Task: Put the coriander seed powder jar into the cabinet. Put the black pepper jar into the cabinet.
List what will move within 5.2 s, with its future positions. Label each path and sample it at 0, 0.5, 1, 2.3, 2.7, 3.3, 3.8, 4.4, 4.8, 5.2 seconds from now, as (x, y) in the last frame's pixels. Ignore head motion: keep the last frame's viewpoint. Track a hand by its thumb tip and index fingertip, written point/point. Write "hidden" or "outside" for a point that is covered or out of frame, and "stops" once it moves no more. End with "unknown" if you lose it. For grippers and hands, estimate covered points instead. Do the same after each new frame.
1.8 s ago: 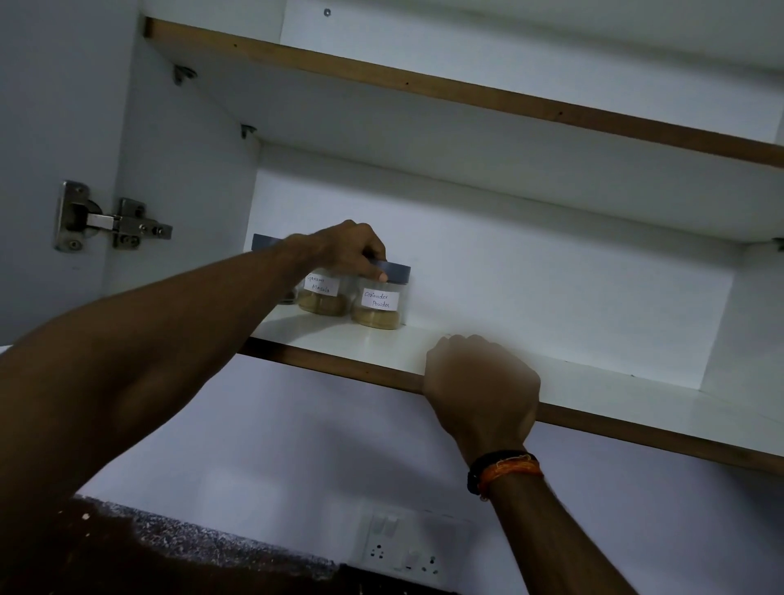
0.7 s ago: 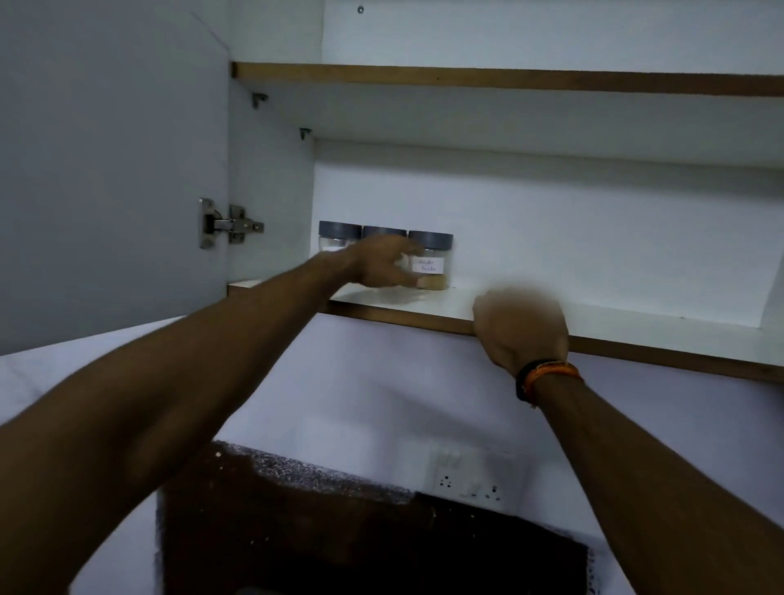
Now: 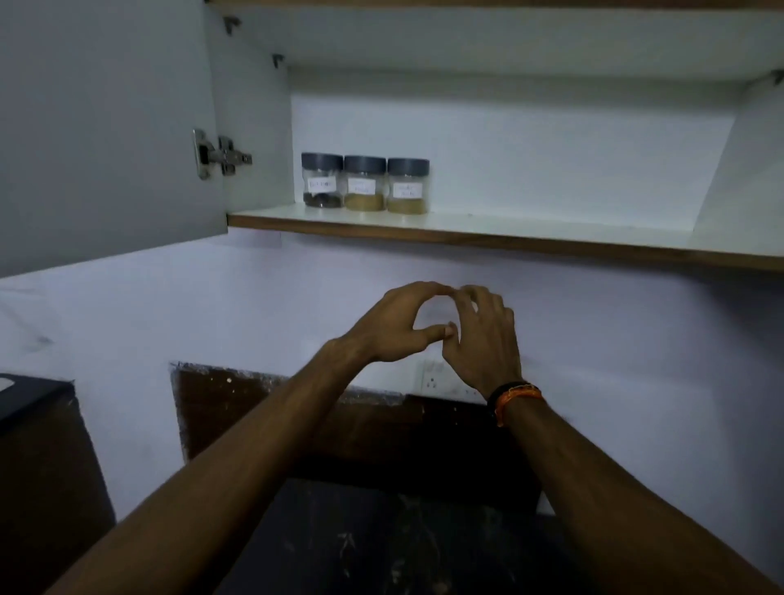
silver-lidded black pepper jar: hidden outside outside outside outside (433, 522) (462, 370) (482, 264) (487, 233) (482, 188)
left hand: (450, 327)/(449, 288) (434, 539)/(436, 498) outside outside outside/(403, 591) (435, 569)/(412, 508) (461, 404)/(436, 352) (472, 231)/(461, 223) (507, 190)/(494, 197) (496, 148)/(485, 152)
right hand: (452, 330)/(454, 294) (458, 541)/(454, 525) outside (424, 594)/(435, 550) (441, 553)/(455, 532) (446, 473)/(439, 462) (474, 327)/(464, 320) (495, 214)/(482, 214) (514, 170)/(484, 179) (540, 177)/(524, 202)

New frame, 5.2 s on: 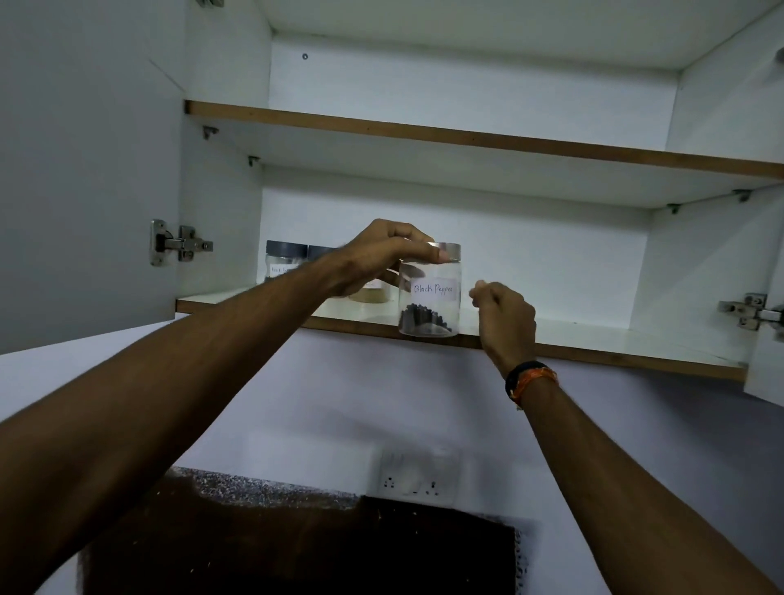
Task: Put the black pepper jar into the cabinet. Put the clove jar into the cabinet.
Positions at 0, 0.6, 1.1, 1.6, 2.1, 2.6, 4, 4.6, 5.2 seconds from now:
silver-lidded black pepper jar: (430, 291) (416, 281) stops
left hand: (442, 257)/(434, 257) (424, 260)/(420, 255) (423, 263)/(423, 257) (414, 262)/(415, 251) (416, 263)/(415, 252) (418, 268)/(420, 241) (432, 563)/(432, 509) outside outside
right hand: (485, 281)/(473, 301) (473, 315)/(477, 341) (474, 314)/(476, 336) (473, 311)/(476, 334) (474, 313)/(477, 336) (475, 316)/(480, 338) (470, 542)/(461, 515) outside outside

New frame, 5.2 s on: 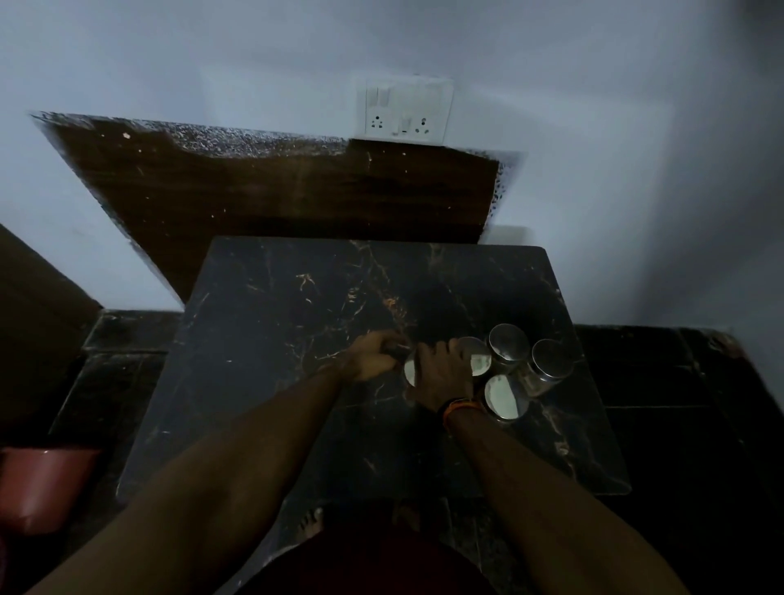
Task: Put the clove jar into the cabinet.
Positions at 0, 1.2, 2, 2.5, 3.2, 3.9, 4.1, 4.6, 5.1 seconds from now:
silver-lidded cloves jar: (416, 374) (406, 258) (452, 80) outside outside outside outside outside outside
left hand: (400, 359)/(410, 342) (393, 282)/(385, 267) (428, 134)/(418, 105) outside outside outside outside outside outside
right hand: (406, 389)/(422, 356) (421, 232)/(422, 229) (475, 21)/(469, 20) outside outside outside outside outside outside

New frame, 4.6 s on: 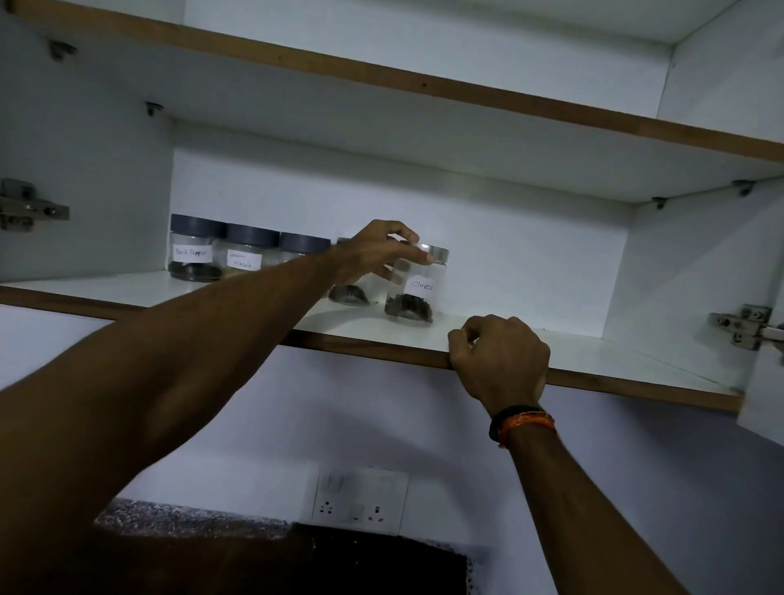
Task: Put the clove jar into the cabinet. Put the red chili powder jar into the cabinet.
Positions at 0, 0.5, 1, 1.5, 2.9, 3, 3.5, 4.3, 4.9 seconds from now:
left hand: (427, 262)/(417, 250) (416, 262)/(414, 252) (408, 261)/(405, 252) (406, 260)/(406, 250) outside outside outside outside outside
right hand: (465, 328)/(466, 342) (465, 326)/(469, 342) (465, 326)/(468, 341) (465, 327)/(469, 344) outside outside outside outside outside

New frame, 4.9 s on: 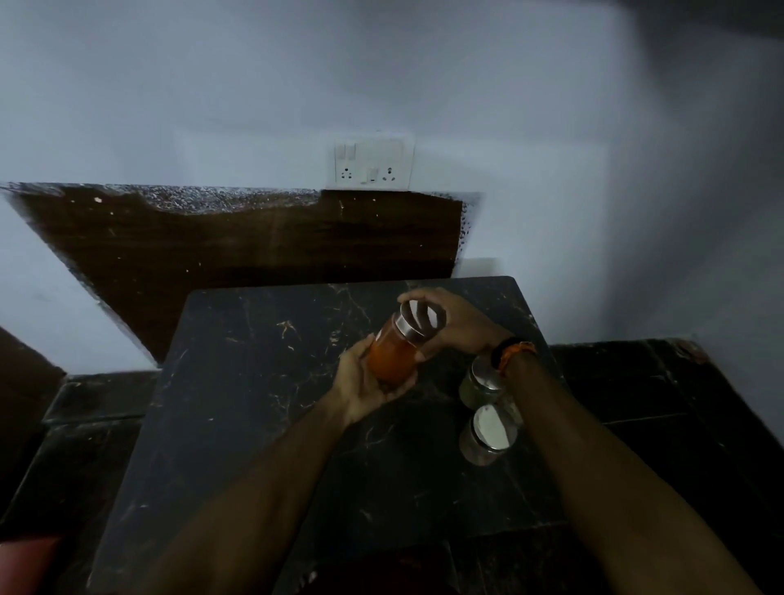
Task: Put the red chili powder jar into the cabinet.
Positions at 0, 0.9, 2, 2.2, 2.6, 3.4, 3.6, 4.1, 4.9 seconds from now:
red chili powder jar: (403, 342) (427, 216) outside outside outside outside outside outside outside
left hand: (375, 336)/(393, 347) (430, 249)/(409, 215) outside outside outside outside outside outside outside
right hand: (418, 355)/(402, 299) (446, 173)/(438, 166) outside outside outside outside outside outside outside

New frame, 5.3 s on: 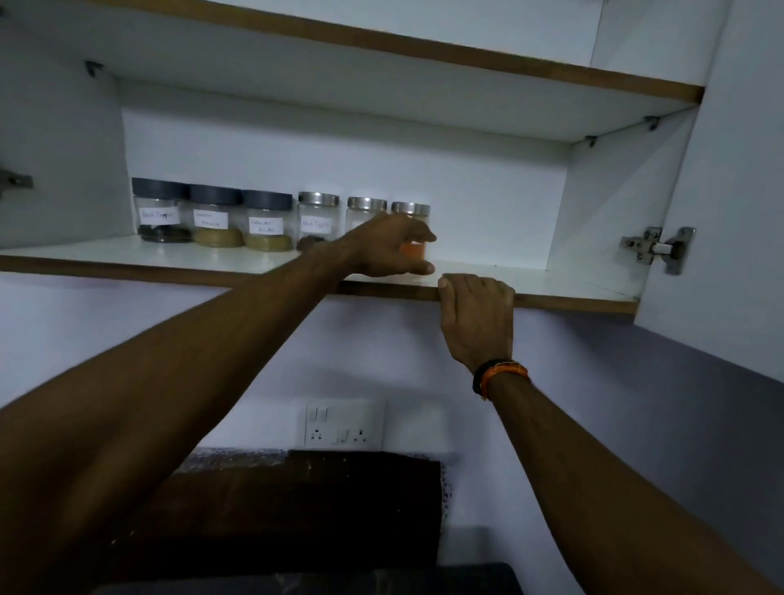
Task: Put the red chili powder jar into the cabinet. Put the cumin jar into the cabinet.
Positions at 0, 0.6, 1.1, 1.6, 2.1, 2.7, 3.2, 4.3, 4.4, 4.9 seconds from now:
silver-lidded brown spice (cumin) jar: hidden outside outside outside outside outside (366, 518) (451, 284) (456, 279) (482, 246)
left hand: (432, 267)/(430, 236) (452, 518)/(457, 484) outside outside outside outside (383, 545)/(369, 495) (451, 310)/(430, 266) (455, 264)/(437, 244) (493, 210)/(479, 205)
right hand: (451, 284)/(451, 289) (470, 512)/(470, 485) outside outside outside outside/(372, 543) (402, 457)/(398, 443) (467, 233)/(453, 238) (472, 228)/(457, 233) (510, 197)/(491, 198)

